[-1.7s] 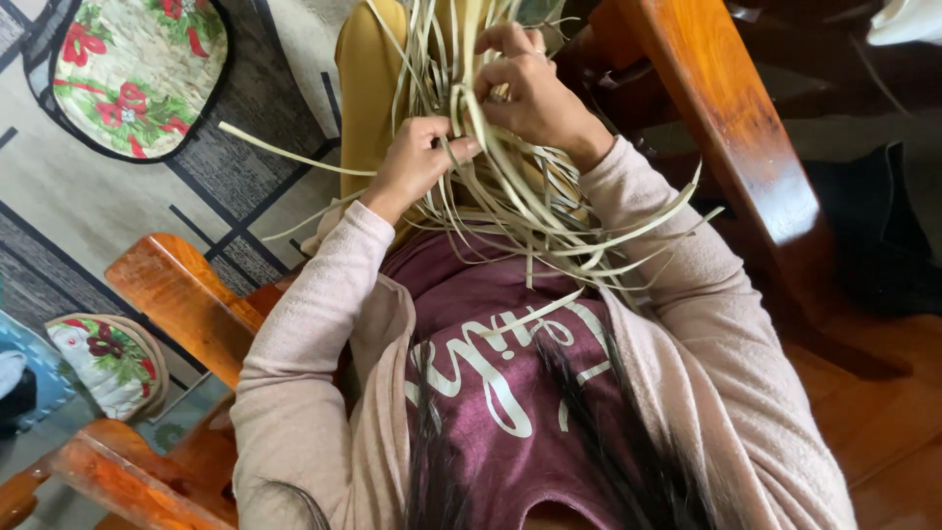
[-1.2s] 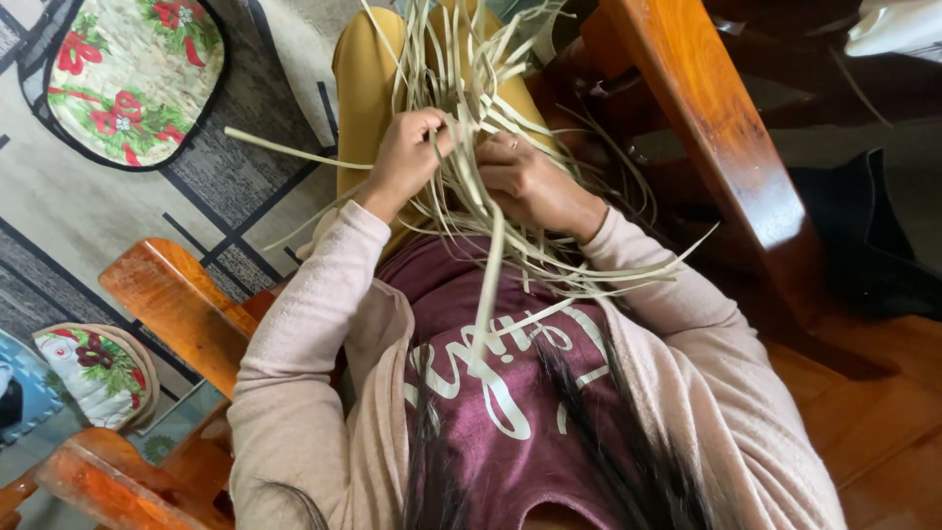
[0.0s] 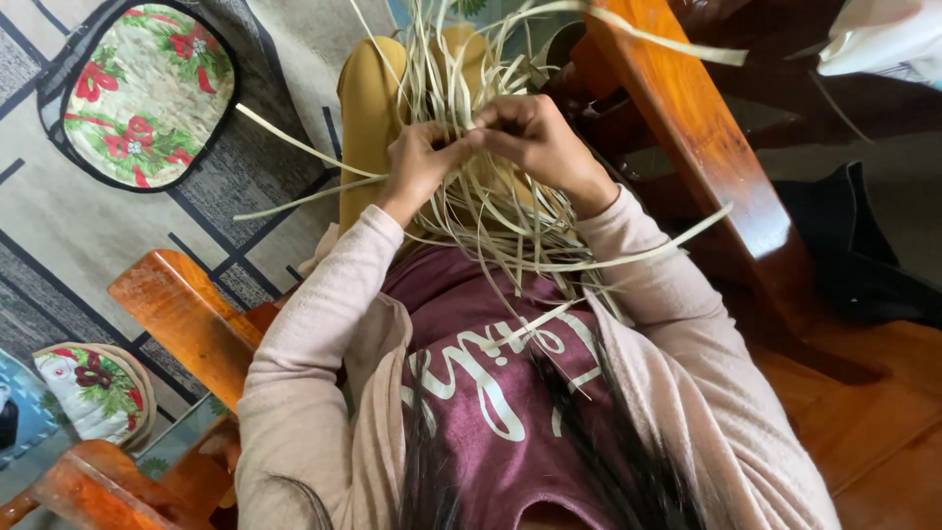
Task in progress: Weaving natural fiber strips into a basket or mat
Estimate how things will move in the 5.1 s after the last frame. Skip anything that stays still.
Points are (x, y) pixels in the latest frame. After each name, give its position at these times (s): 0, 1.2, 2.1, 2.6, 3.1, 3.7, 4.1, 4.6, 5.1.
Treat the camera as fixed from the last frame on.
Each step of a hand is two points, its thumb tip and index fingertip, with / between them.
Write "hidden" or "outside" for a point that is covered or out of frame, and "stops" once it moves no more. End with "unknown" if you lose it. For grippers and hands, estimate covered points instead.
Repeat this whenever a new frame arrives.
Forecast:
bunch of partly woven pale fiber strips: (465, 144) (454, 143) (428, 162) (429, 161) (431, 159) (439, 168) (449, 169) (458, 168) (459, 166)
left hand: (478, 140)/(470, 153) (445, 127)/(443, 128) (407, 169)/(382, 157) (416, 166)/(419, 164) (432, 169)/(430, 161) (425, 170)/(428, 164) (435, 177)/(438, 172) (447, 174)/(449, 172) (472, 185)/(461, 183)
right hand: (471, 135)/(467, 138) (456, 227)/(453, 217) (521, 236)/(498, 225) (508, 188)/(493, 177) (406, 140)/(421, 141) (447, 217)/(451, 217) (451, 217)/(459, 219) (456, 192)/(467, 174) (463, 162)/(472, 192)

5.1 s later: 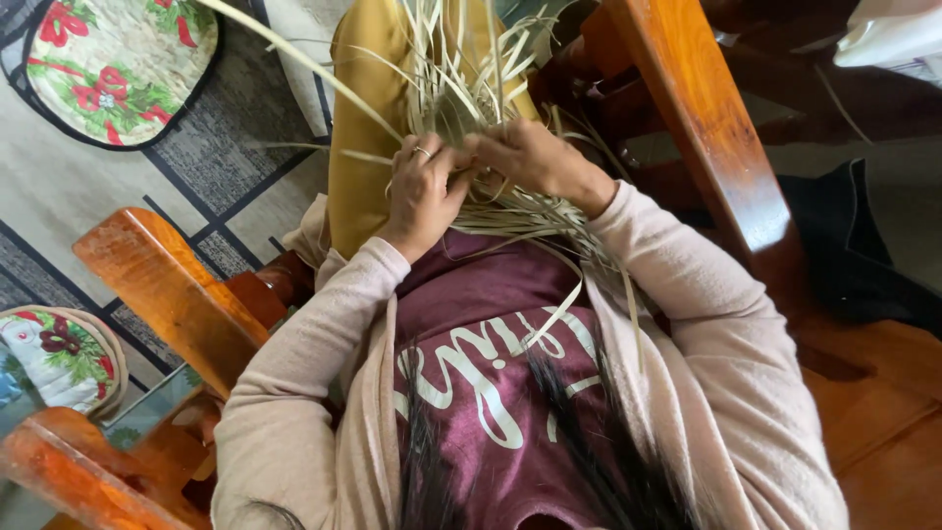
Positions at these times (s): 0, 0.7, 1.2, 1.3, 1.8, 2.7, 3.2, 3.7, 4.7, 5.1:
bunch of partly woven pale fiber strips: (462, 150) (470, 155) (465, 142) (461, 142) (466, 149) (466, 140) (458, 140) (465, 146) (472, 148) (480, 132)
left hand: (474, 171)/(462, 169) (478, 155)/(453, 164) (476, 156)/(463, 152) (466, 147)/(457, 150) (452, 155)/(439, 152) (470, 148)/(461, 156) (451, 142)/(453, 150) (457, 143)/(443, 146) (467, 138)/(445, 159) (482, 123)/(455, 150)
right hand: (468, 147)/(475, 180) (492, 104)/(486, 111) (460, 128)/(476, 139) (453, 130)/(463, 131) (488, 112)/(494, 118) (477, 102)/(472, 97) (456, 141)/(470, 158) (456, 172)/(481, 175) (666, 22)/(701, 46) (504, 140)/(508, 138)

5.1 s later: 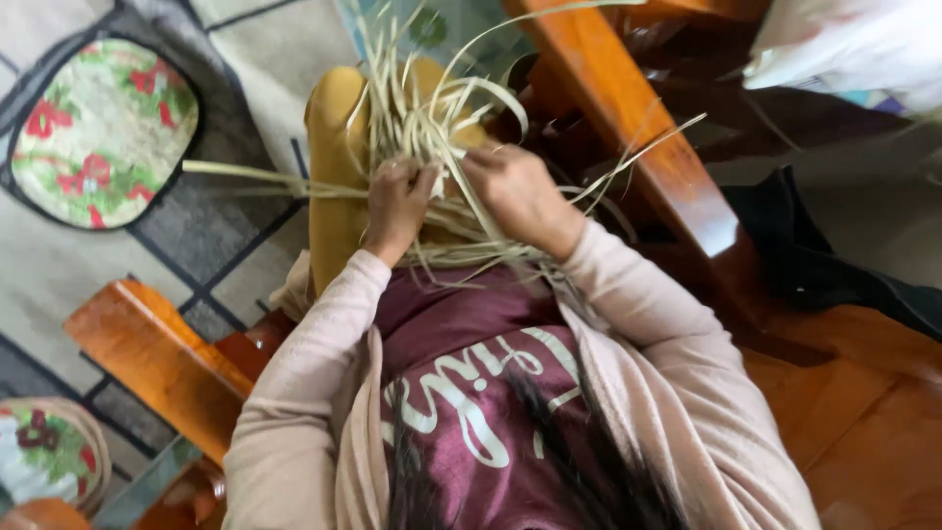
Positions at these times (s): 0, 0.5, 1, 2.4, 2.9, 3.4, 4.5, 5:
bunch of partly woven pale fiber strips: (442, 171) (447, 165) (395, 179) (405, 188) (408, 189) (410, 187) (414, 193) (417, 197)
left hand: (443, 163)/(423, 190) (437, 164)/(424, 173) (350, 167)/(344, 172) (391, 191)/(394, 192) (395, 187)/(394, 193) (397, 186)/(398, 194) (402, 190)/(401, 194) (419, 198)/(411, 207)
right hand: (463, 176)/(467, 174) (398, 239)/(409, 242) (416, 175)/(402, 168) (403, 216)/(406, 212) (468, 154)/(462, 143) (436, 123)/(428, 104) (404, 187)/(414, 178) (405, 186)/(428, 175)

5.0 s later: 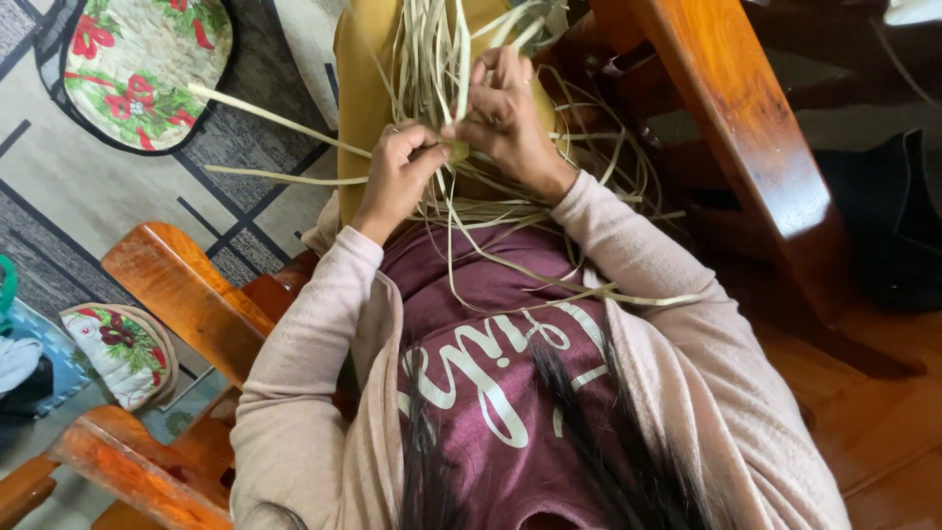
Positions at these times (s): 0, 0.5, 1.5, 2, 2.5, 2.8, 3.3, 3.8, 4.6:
bunch of partly woven pale fiber strips: (453, 147) (461, 145) (450, 138) (459, 141) (458, 133) (452, 129) (463, 125) (447, 128) (442, 135)
left hand: (456, 148)/(447, 158) (458, 151)/(442, 164) (456, 130)/(451, 130) (463, 142)/(450, 147) (458, 142)/(447, 145) (462, 135)/(452, 132) (461, 122)/(437, 102) (426, 127)/(387, 139) (439, 124)/(417, 122)
right hand: (441, 134)/(468, 122) (442, 115)/(470, 112) (449, 121)/(450, 111) (452, 109)/(464, 107) (479, 190)/(486, 203) (466, 139)/(457, 114) (465, 131)/(467, 129) (450, 87)/(446, 80) (452, 134)/(442, 115)

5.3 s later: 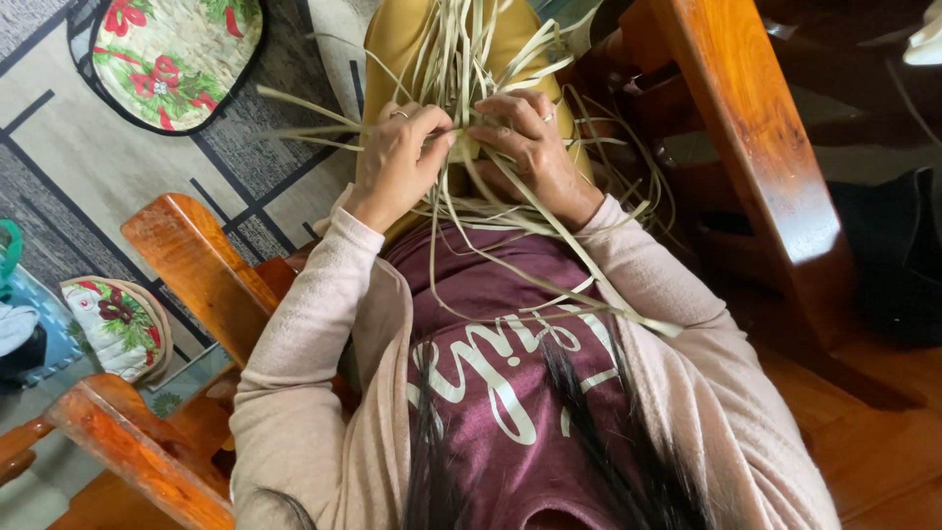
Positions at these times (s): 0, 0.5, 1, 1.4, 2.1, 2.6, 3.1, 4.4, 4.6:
bunch of partly woven pale fiber strips: (462, 138) (467, 144) (467, 152) (462, 147) (460, 117) (468, 129) stops
left hand: (453, 134)/(451, 139) (468, 149)/(465, 144) (453, 151)/(460, 145) (461, 149)/(464, 149) (461, 149)/(460, 150) (472, 145)/(468, 148) (465, 133)/(464, 133) (477, 138)/(472, 139) (476, 155)/(469, 147)
right hand: (465, 154)/(468, 126) (468, 151)/(471, 131) (467, 166)/(474, 163) (471, 166)/(464, 157) (459, 136)/(463, 119) (466, 126)/(481, 122) (479, 174)/(475, 167) (470, 159)/(479, 162) (456, 188)/(462, 189)

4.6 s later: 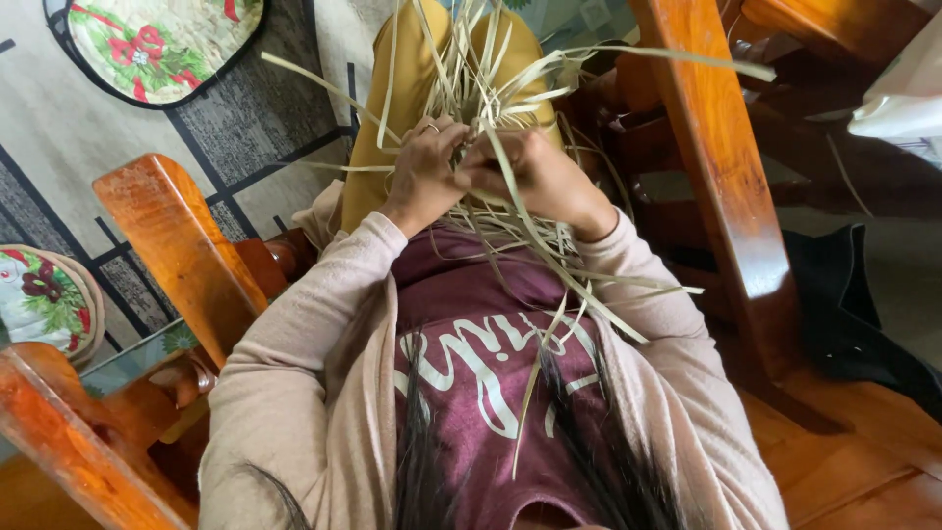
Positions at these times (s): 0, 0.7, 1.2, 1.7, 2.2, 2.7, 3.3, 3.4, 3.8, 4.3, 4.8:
bunch of partly woven pale fiber strips: (474, 138) (453, 144) (457, 139) (456, 147) (470, 157) (471, 152) (461, 147) (458, 146) (464, 149) (469, 141) (473, 141)
left hand: (476, 161)/(469, 152) (342, 62)/(396, 134) (450, 146)/(449, 142) (446, 154)/(447, 156) (464, 163)/(458, 165) (469, 159)/(462, 166) (453, 147)/(453, 157) (455, 150)/(451, 155) (469, 148)/(462, 156) (473, 142)/(464, 153) (466, 135)/(446, 130)
right hand: (463, 181)/(468, 184) (461, 159)/(455, 121) (472, 166)/(458, 137) (460, 159)/(459, 155) (466, 151)/(471, 139) (456, 133)/(460, 127) (471, 174)/(473, 173) (479, 182)/(472, 183) (461, 141)/(475, 137) (466, 132)/(486, 115) (479, 114)/(473, 98)

